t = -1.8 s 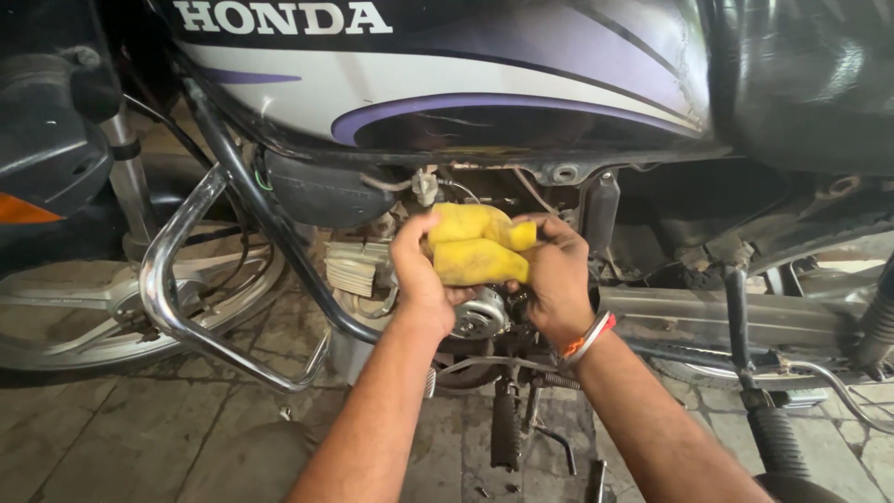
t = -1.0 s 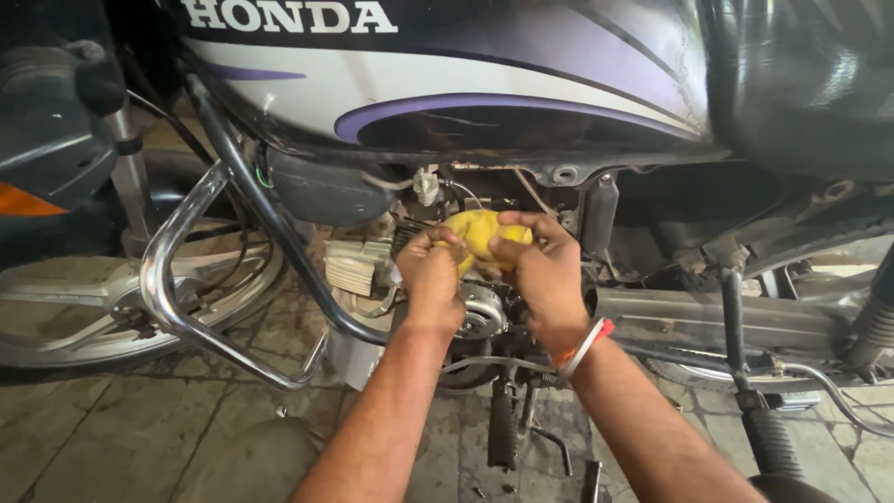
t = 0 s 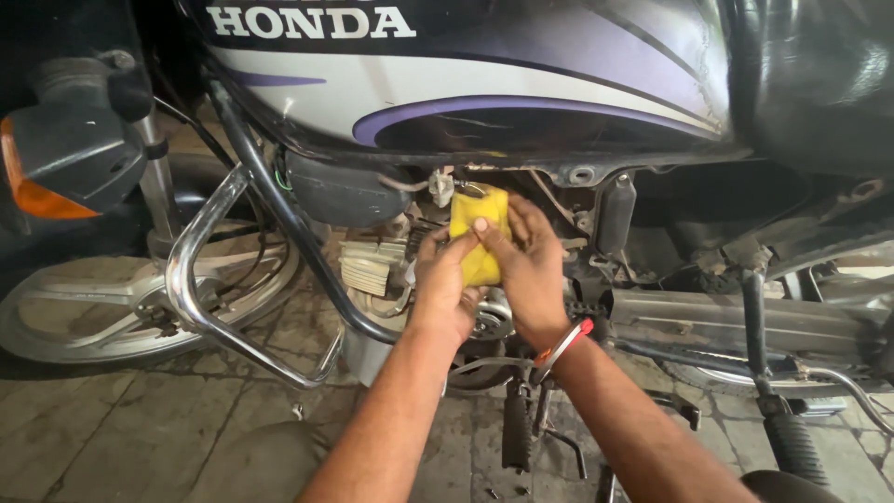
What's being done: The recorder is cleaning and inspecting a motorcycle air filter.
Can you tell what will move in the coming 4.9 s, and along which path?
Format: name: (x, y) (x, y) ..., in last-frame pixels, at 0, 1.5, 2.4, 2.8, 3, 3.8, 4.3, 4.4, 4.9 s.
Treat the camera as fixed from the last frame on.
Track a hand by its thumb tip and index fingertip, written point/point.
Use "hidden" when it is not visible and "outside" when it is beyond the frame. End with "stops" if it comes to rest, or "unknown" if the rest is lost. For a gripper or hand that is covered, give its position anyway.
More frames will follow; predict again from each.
yellow foam air filter: (478, 235) (479, 237) (458, 225) (472, 217) (487, 215) (494, 227) (498, 223) (500, 228) (518, 225)
left hand: (476, 232)/(459, 227) (470, 215)/(474, 211) (468, 232)/(448, 212) (482, 225)/(456, 200) (493, 221)/(476, 197) (499, 226)/(493, 191) (483, 202)/(487, 198) (481, 205)/(483, 206) (504, 201)/(487, 194)
right hand: (484, 225)/(504, 195) (507, 211)/(508, 217) (488, 227)/(492, 210) (497, 217)/(503, 202) (514, 215)/(517, 201) (509, 193)/(494, 207) (503, 228)/(521, 201) (507, 225)/(523, 208) (526, 227)/(554, 212)

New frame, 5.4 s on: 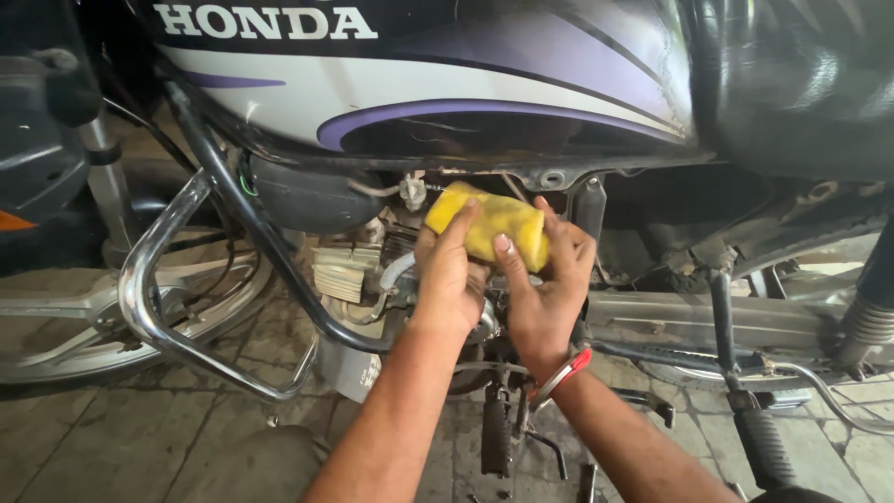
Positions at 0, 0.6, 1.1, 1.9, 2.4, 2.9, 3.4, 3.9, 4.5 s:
yellow foam air filter: (487, 226) (475, 232) (455, 233) (452, 238) (476, 239) (473, 246) (484, 246) (484, 238) (474, 243)
left hand: (467, 206)/(454, 195) (455, 221)/(435, 211) (442, 229)/(430, 226) (421, 209)/(438, 209) (450, 215)/(458, 210) (466, 239)/(463, 206) (441, 210)/(475, 203) (421, 209)/(449, 208) (442, 200)/(444, 212)
right hand: (500, 244)/(536, 206) (494, 222)/(513, 209) (474, 203)/(489, 196) (442, 237)/(480, 197) (490, 227)/(503, 216) (513, 252)/(489, 225) (503, 235)/(489, 214) (487, 233)/(510, 214) (512, 227)/(492, 226)

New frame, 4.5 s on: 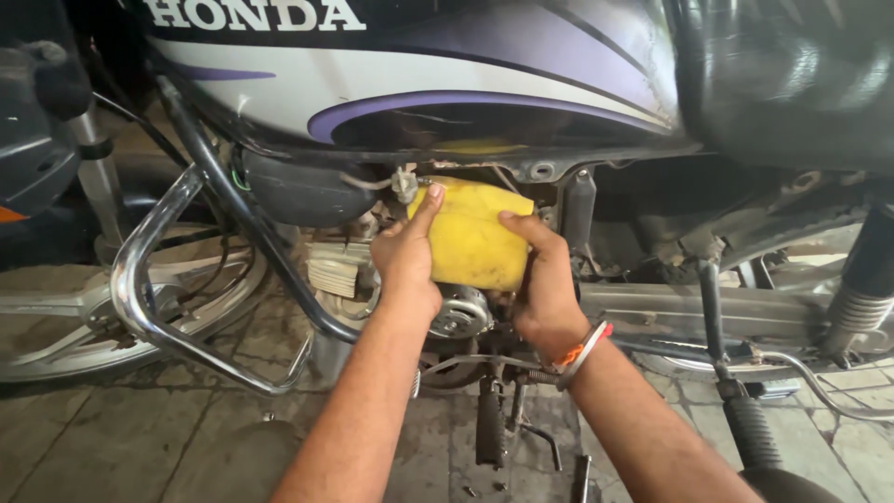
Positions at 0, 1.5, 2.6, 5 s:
yellow foam air filter: (472, 233) (463, 233) (474, 243) (742, 499)
round metal drain pan: (451, 363) (451, 363) (451, 363) (453, 385)
left hand: (439, 191)/(442, 203) (435, 250)/(436, 214) (416, 167)/(412, 199) (445, 431)/(446, 431)
right hand: (509, 218)/(490, 216) (493, 244)/(504, 217) (481, 229)/(473, 220) (780, 478)/(748, 454)

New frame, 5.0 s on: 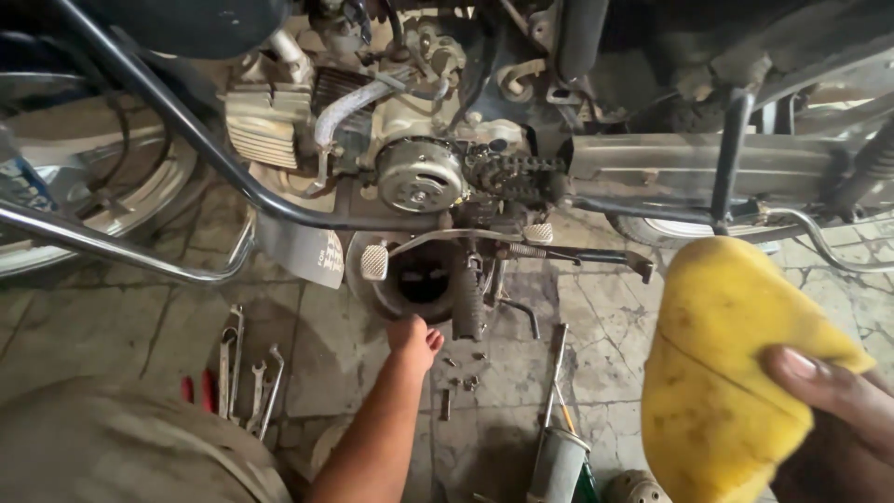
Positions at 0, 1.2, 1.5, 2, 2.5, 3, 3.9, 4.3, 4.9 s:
yellow foam air filter: (731, 370) (671, 341) (686, 322) (682, 317) (475, 259) (399, 302) (386, 275) (409, 293) (410, 280)
round metal drain pan: (415, 275) (416, 313) (416, 309) (410, 304) (398, 284) stops
left hand: (417, 320)/(418, 319) (541, 446)/(535, 435) (421, 302)/(440, 312) (503, 239)/(511, 248) (394, 276)/(477, 273) (368, 255)/(415, 228) (377, 233)/(423, 220) (373, 236)/(433, 205) (308, 237)/(397, 210)
right hand: (783, 348)/(741, 323) (714, 330)/(671, 280) (727, 310)/(678, 267) (731, 320)/(682, 255) (474, 299)/(504, 212) (389, 273)/(389, 251) (384, 298)/(377, 233) (391, 250)/(383, 190) (368, 305)/(348, 265)

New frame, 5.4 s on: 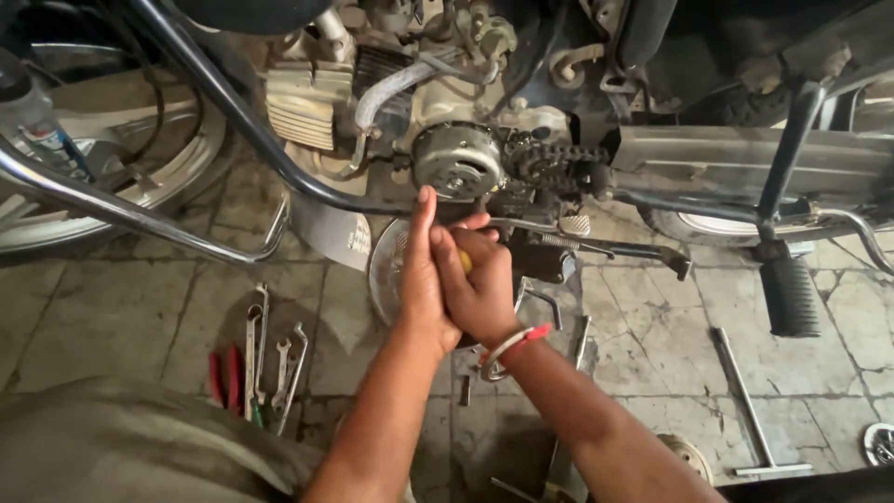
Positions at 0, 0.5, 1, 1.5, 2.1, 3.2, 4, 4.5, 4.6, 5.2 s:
yellow foam air filter: (464, 261) hidden hidden hidden (455, 233) (463, 230) (471, 246) (476, 257) (468, 243) hidden
left hand: (423, 196)/(482, 220) (445, 199)/(464, 206) (439, 197)/(457, 206) (442, 197)/(457, 208) (428, 181)/(461, 185) (471, 217)/(475, 233) (477, 223)/(482, 232) (457, 201)/(469, 204) (452, 196)/(461, 198) (442, 179)/(470, 228)
right hand: (437, 236)/(437, 241) (451, 197)/(448, 218) (443, 194)/(442, 222) (446, 198)/(443, 225) (458, 180)/(449, 212) (471, 191)/(433, 223) (472, 206)/(458, 217) (490, 191)/(456, 191) (485, 190)/(445, 191) (475, 187)/(433, 207)

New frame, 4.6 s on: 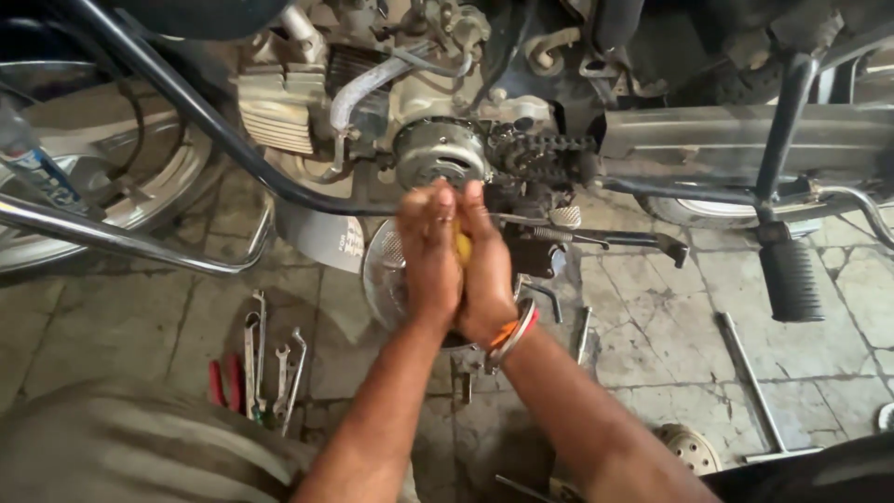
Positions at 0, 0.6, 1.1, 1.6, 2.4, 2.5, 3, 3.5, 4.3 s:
yellow foam air filter: (461, 247) hidden hidden hidden hidden hidden (471, 256) (470, 231) (466, 208)
left hand: (441, 200)/(452, 201) (430, 182)/(464, 231) (475, 195)/(481, 211) (464, 173)/(467, 185) (477, 176)/(480, 192) (482, 177)/(484, 193) (463, 169)/(484, 167) (455, 215)/(429, 179) (381, 156)/(394, 133)
right hand: (475, 192)/(434, 194) (464, 189)/(423, 212) (464, 211)/(465, 220) (448, 196)/(449, 201) (450, 205)/(455, 200) (463, 195)/(456, 205) (473, 196)/(475, 178) (584, 173)/(531, 154) (517, 236)/(492, 210)

